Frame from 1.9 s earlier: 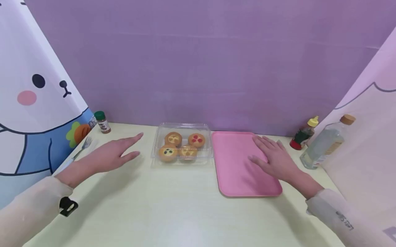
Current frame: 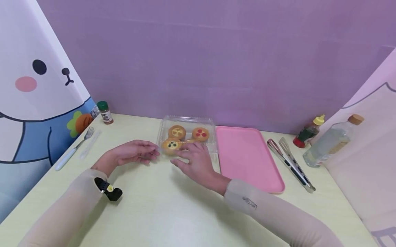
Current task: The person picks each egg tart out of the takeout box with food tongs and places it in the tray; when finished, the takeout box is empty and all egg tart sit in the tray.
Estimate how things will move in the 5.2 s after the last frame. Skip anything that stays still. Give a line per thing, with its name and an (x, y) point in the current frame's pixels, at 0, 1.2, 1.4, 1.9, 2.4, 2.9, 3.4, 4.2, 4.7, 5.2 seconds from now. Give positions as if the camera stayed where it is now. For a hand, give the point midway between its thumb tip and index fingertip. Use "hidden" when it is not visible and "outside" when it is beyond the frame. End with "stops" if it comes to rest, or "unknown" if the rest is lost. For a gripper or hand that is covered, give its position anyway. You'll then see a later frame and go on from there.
clear plastic takeout box lid: (187, 134) (187, 134) (187, 134) (186, 132) (186, 131) (186, 131) (187, 126) (189, 124) (190, 121) (191, 116)
right hand: (171, 158) (161, 154) (159, 153) (158, 151) (159, 150) (159, 151) (158, 136) (162, 127) (164, 122) (163, 117)

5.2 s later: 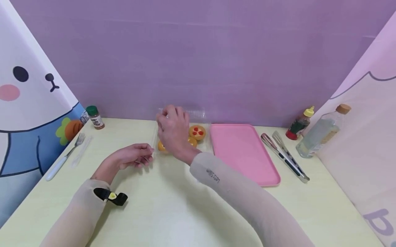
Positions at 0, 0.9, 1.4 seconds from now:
clear plastic takeout box lid: (184, 116) (186, 109) (187, 100)
right hand: (157, 118) (153, 103) (162, 89)

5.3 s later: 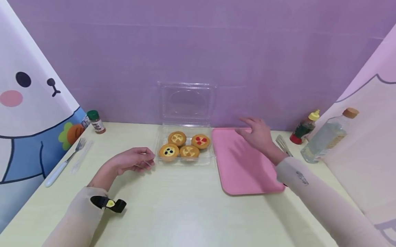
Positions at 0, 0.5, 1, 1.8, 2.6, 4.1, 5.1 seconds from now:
metal food tongs: (290, 159) (290, 159) (290, 159) (290, 160) (290, 159) (262, 140) (231, 137)
right hand: (237, 123) (267, 137) (285, 150) (289, 160) (290, 161) (262, 141) (232, 138)

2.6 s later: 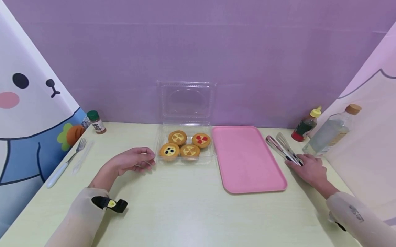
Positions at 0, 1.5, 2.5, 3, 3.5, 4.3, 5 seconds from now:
metal food tongs: (292, 157) (264, 139) (232, 136) (219, 134) (209, 135) (202, 136) (200, 137)
right hand: (292, 159) (264, 139) (232, 137) (217, 135) (208, 136) (203, 136) (199, 137)

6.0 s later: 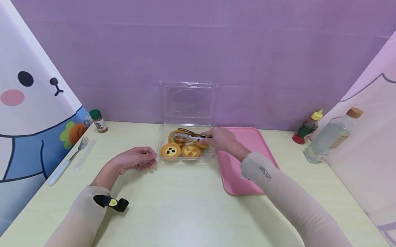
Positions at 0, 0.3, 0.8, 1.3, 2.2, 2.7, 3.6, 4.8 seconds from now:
metal food tongs: (199, 137) (198, 137) (199, 136) (200, 135) (200, 135) (202, 133) (215, 129) (250, 129)
egg tart with yellow-orange fruit topping: (177, 138) (177, 138) (177, 137) (178, 137) (178, 137) (179, 135) (190, 128) (224, 127)
right hand: (198, 139) (198, 139) (200, 138) (200, 137) (201, 137) (203, 135) (216, 131) (253, 135)

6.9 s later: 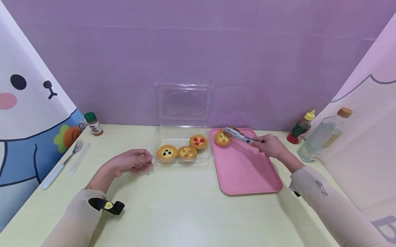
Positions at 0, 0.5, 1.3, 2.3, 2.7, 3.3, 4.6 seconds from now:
metal food tongs: (248, 139) (250, 139) (252, 138) (230, 134) (208, 141) (192, 145) (187, 146)
right hand: (250, 143) (251, 142) (252, 142) (230, 137) (210, 143) (195, 147) (190, 149)

